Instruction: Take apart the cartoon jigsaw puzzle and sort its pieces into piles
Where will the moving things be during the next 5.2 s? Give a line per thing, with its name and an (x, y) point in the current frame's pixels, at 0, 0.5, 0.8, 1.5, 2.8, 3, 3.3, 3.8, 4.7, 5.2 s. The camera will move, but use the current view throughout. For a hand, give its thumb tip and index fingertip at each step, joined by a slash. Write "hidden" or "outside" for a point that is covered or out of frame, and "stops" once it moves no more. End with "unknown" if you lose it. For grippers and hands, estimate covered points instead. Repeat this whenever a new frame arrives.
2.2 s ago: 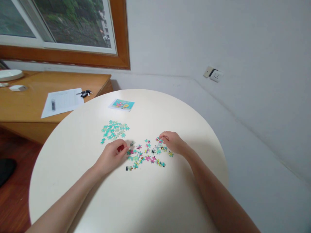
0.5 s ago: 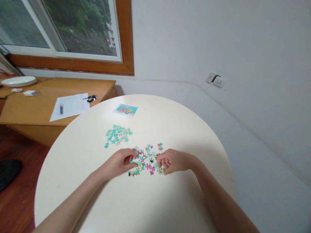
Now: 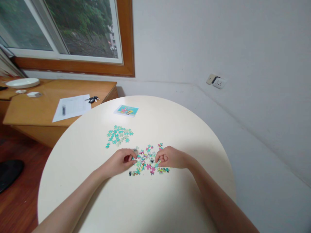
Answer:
left hand: (137, 160)/(136, 162) (136, 159)/(134, 162) (134, 159)/(132, 162) (131, 159)/(130, 162) (134, 159)/(131, 162) (133, 161)/(131, 164) (134, 166)/(132, 168) (132, 165)/(132, 169) stops
right hand: (160, 167)/(157, 165) (158, 170)/(156, 166) (161, 154)/(161, 153) (167, 148)/(166, 146) (166, 149)/(165, 147) (165, 149)/(165, 148) (165, 150)/(164, 150) (166, 152)/(164, 149) (167, 152)/(167, 151) (168, 153)/(168, 152)

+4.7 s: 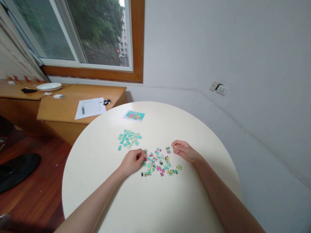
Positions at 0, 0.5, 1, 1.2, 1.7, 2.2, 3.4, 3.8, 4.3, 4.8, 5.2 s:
left hand: (144, 156)/(144, 161) (144, 155)/(144, 160) (144, 154)/(143, 160) (144, 153)/(143, 158) (141, 153)/(141, 156) (137, 166)/(138, 165) (139, 166)/(141, 160) (148, 173)/(147, 156) (147, 175)/(149, 161) (144, 174)/(148, 165) (141, 172)/(147, 166)
right hand: (174, 147)/(173, 147) (175, 148)/(174, 148) (174, 148)/(174, 148) (175, 148)/(174, 147) (178, 146)/(177, 144) (183, 160)/(181, 158) (177, 164)/(173, 157) (168, 170)/(167, 156) (168, 171)/(166, 158) (171, 166)/(171, 158) (170, 168)/(167, 162)

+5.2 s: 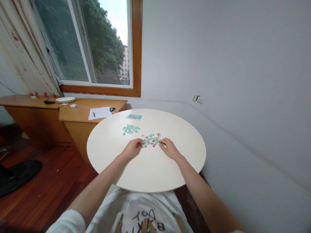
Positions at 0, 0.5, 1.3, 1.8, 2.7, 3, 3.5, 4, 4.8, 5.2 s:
pile of multicolored puzzle pieces: (152, 141) (151, 141) (149, 139) (154, 134) (160, 131) (161, 129) stops
left hand: (140, 146)/(144, 143) (146, 147)/(144, 138) (146, 134)/(147, 130) (139, 130)/(139, 128) (139, 140)/(142, 134) (140, 140)/(143, 135) (141, 144)/(145, 134) (142, 150)/(147, 139) stops
right hand: (160, 145)/(158, 142) (154, 147)/(155, 139) (149, 141)/(150, 134) (143, 140)/(142, 135) (156, 136)/(154, 130) (148, 135)/(147, 129) (152, 137)/(151, 130) (151, 147)/(148, 138) stops

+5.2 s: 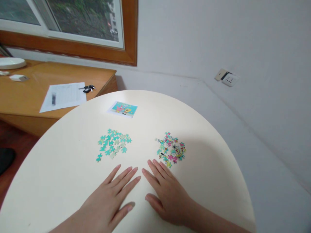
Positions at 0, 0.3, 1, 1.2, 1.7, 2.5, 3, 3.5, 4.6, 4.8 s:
left hand: (131, 206)/(144, 182) (132, 206)/(143, 180) (131, 204)/(142, 180) (131, 205)/(140, 181) (131, 148)/(131, 135) (138, 156)/(142, 143) (130, 150)/(135, 142) (137, 156)/(142, 147) (144, 165)/(147, 150) (144, 165)/(147, 150)
right hand: (149, 197)/(143, 171) (149, 197)/(143, 171) (149, 188)/(143, 170) (145, 172)/(140, 166) (139, 157)/(135, 157) (146, 151)/(146, 139) (145, 151)/(146, 140) unknown

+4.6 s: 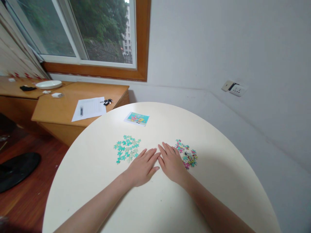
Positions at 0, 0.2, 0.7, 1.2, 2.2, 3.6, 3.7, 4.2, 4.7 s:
left hand: (158, 168)/(160, 155) (158, 168)/(160, 155) (158, 168)/(160, 155) (158, 168)/(160, 155) (151, 161)/(154, 150) (142, 161)/(139, 156) (135, 160)/(134, 159) (128, 157)/(127, 159) (136, 157)/(133, 158)

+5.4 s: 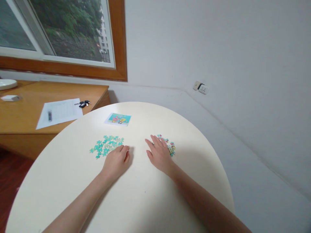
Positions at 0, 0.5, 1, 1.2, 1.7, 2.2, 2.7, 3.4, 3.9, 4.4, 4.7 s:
left hand: (127, 152)/(128, 152) (127, 152)/(129, 151) (128, 153)/(129, 151) (126, 152)/(128, 151) (126, 152)/(128, 152) (129, 153)/(131, 153) (134, 155)/(137, 155) (136, 163)/(145, 159) stops
right hand: (148, 150)/(146, 141) (159, 148)/(160, 138) (170, 143)/(166, 137) (177, 142)/(172, 140) (169, 148)/(165, 145) (154, 151)/(150, 145) (146, 163)/(140, 157) (158, 149)/(154, 146) (162, 146)/(161, 150) (159, 151)/(156, 148) (158, 152)/(156, 149)

